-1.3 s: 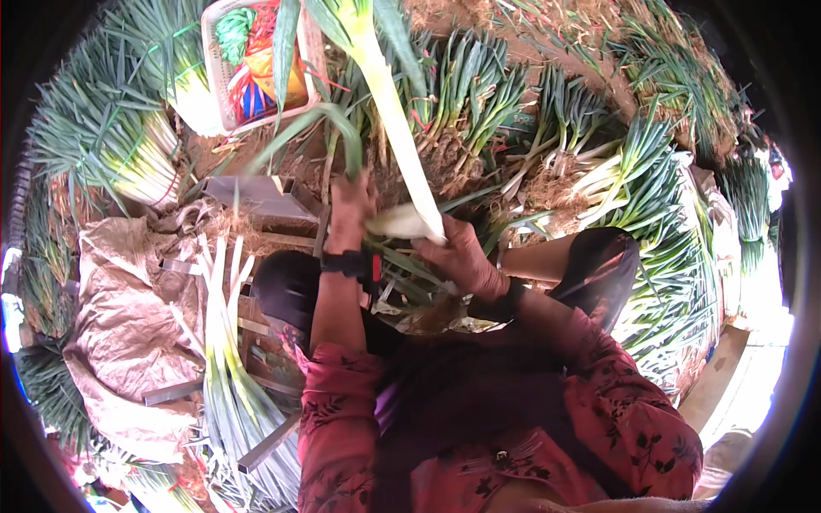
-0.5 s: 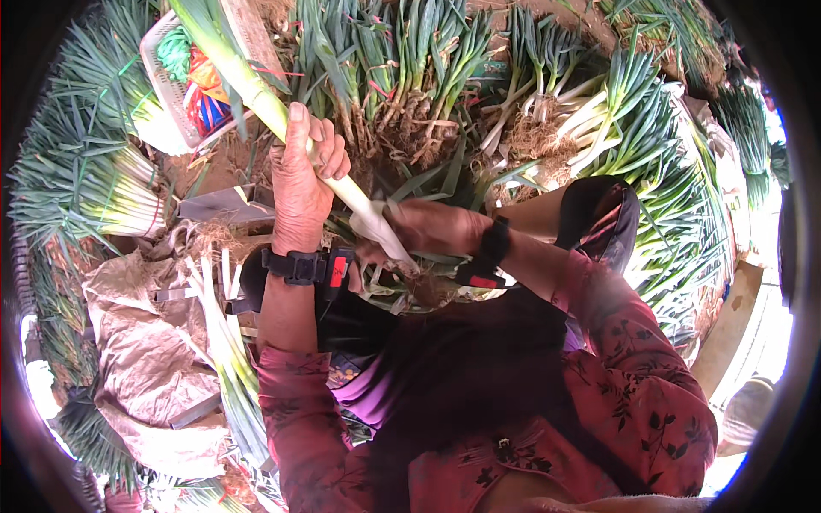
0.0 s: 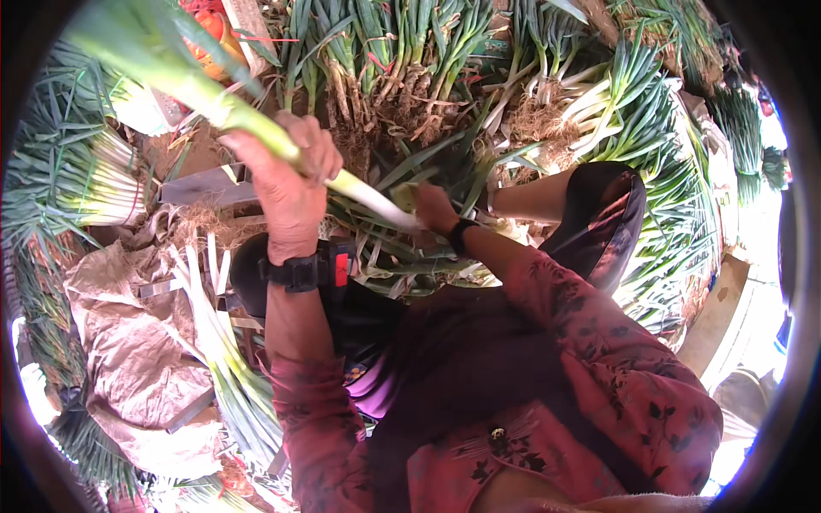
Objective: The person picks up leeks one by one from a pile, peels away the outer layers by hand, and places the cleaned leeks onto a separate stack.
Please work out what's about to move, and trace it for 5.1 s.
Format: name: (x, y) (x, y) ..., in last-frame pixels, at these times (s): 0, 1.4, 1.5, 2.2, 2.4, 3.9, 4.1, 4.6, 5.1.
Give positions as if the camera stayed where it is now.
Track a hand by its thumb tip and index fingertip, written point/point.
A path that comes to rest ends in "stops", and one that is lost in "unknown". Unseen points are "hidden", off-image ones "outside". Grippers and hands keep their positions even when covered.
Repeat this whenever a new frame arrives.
long leek with white stalk: (246, 122) (258, 131) (244, 137) (215, 378) (240, 413) stops
thick leek with green leaves and roots: hidden hidden hidden hidden hidden (415, 78) (379, 93) (329, 109) (330, 110)
left hand: (223, 142)/(303, 148) (272, 98)/(275, 104) (263, 106)/(266, 114) (222, 383)/(212, 385) (165, 332)/(148, 315) (340, 115)/(347, 116) (346, 95)/(350, 85) (307, 104)/(292, 95) (273, 112)/(257, 103)
right hand: (408, 195)/(405, 189) (390, 228)/(381, 224) (383, 249)/(377, 241) (326, 207)/(323, 196) (378, 174)/(380, 170) (426, 154)/(415, 162) (450, 223)/(429, 216) (488, 261)/(469, 255) (445, 218)/(440, 202)

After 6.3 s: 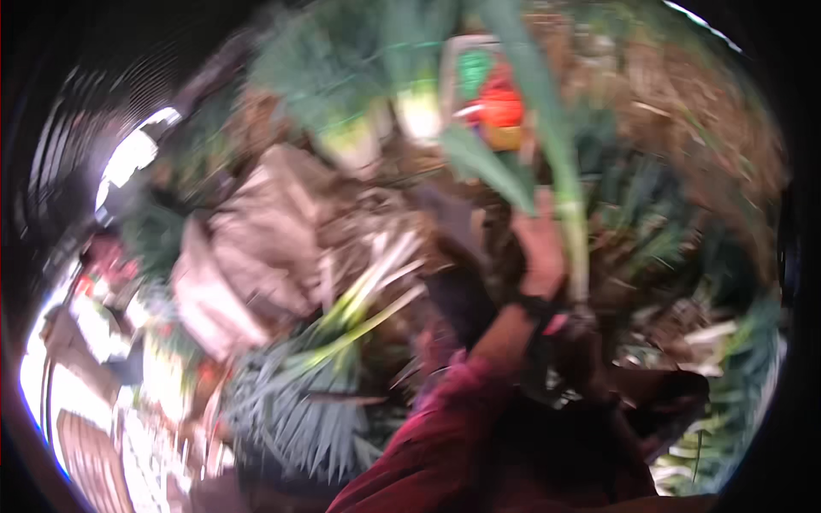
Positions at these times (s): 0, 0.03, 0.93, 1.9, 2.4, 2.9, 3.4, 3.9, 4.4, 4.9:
thick leek with green leaves and roots: (571, 218) (573, 224) (607, 283) (581, 218) (592, 177) (519, 170) (479, 170) (441, 175) (508, 183) (425, 171)
peeled outer leek leaf: hidden hidden hidden hidden hidden (582, 311) (578, 282) (560, 351) hidden hidden
left hand: (542, 195)/(544, 197) (546, 196)/(549, 202) (598, 301)/(591, 292) (602, 232)/(603, 232) (579, 284)/(585, 263) (518, 173)/(519, 168) (474, 188)/(477, 184) (434, 152)/(449, 160) (488, 160)/(516, 172) (401, 150)/(434, 153)
right hand: (558, 334)/(550, 327) (563, 335)/(554, 328) (593, 317)/(602, 291) (567, 346)/(568, 328) (598, 360)/(580, 336) (539, 316)/(541, 289) (506, 285)/(508, 269) (549, 374)/(552, 354) (542, 261)/(526, 261) (610, 376)/(595, 368)

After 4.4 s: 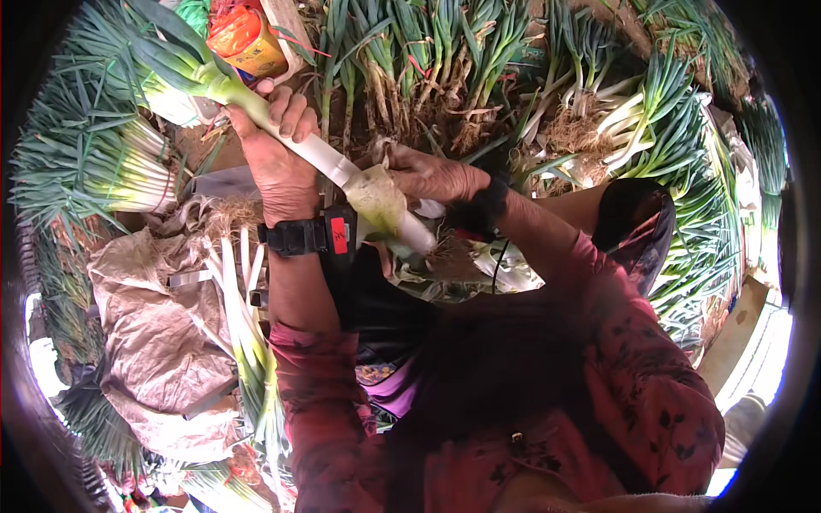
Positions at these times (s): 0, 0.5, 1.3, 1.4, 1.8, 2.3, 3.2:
thick leek with green leaves and roots: (263, 113) (180, 172) (209, 124) (212, 120) (209, 156) (260, 146) (578, 45)
left hand: (222, 106)/(267, 88) (144, 175)/(170, 149) (207, 117)/(221, 106) (227, 106)/(231, 110) (203, 124)/(207, 131) (238, 133)/(264, 125) (561, 152)/(557, 120)
right hand: (375, 179)/(358, 183) (550, 235)/(526, 231) (371, 179)/(362, 140) (362, 195)/(354, 161) (503, 231)/(493, 221) (386, 271)/(384, 271) (524, 170)/(536, 142)

